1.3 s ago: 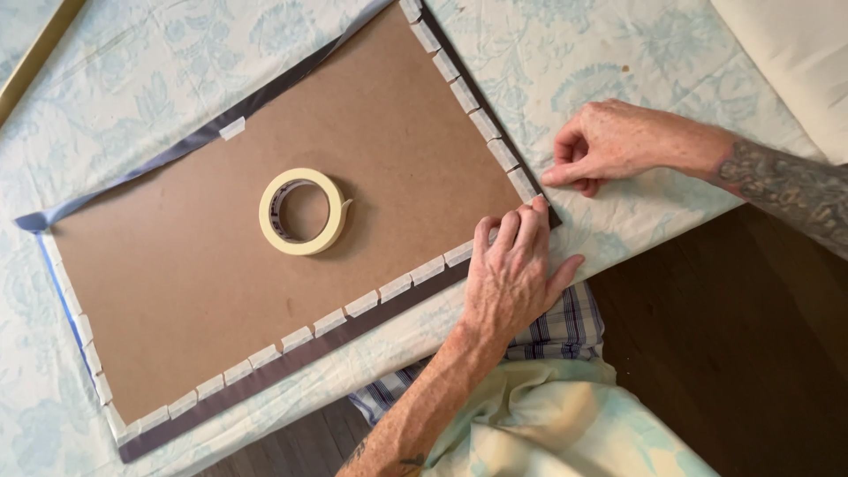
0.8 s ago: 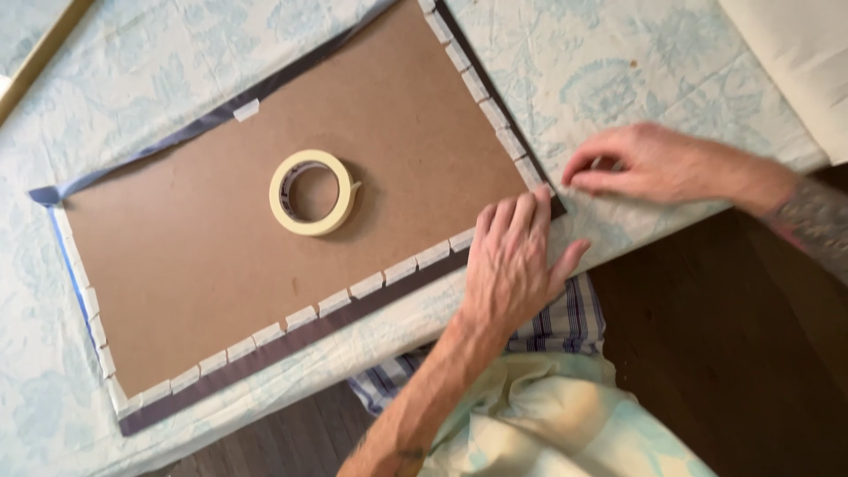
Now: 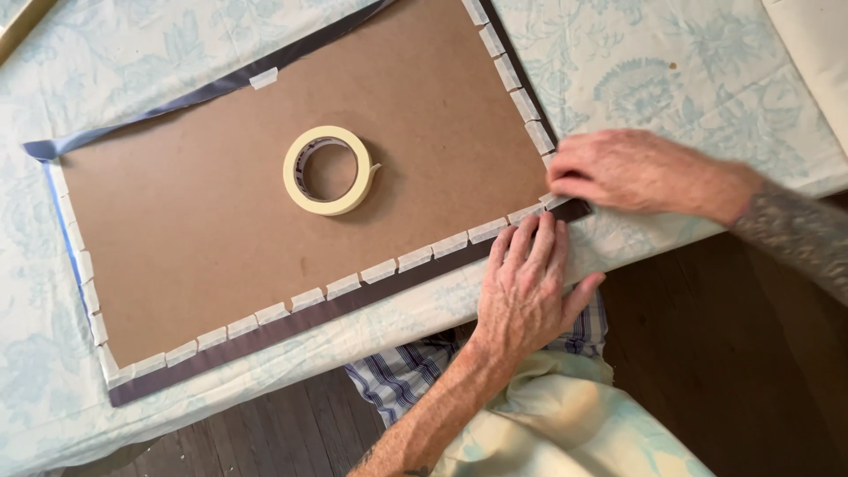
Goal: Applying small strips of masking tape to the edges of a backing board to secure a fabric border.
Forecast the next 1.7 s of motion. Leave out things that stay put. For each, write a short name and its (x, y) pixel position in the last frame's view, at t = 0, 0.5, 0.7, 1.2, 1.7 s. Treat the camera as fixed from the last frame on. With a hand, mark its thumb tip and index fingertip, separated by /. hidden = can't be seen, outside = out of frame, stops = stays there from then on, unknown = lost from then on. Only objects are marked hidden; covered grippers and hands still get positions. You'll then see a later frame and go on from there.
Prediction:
left hand: (601, 276)/(560, 222) (600, 272)/(564, 226) (599, 268)/(564, 222) (618, 258)/(578, 194) (624, 265)/(591, 192)
right hand: (555, 190)/(560, 193) (573, 177)/(585, 180) (572, 183)/(578, 186) (610, 157)/(581, 119) (688, 46)/outside

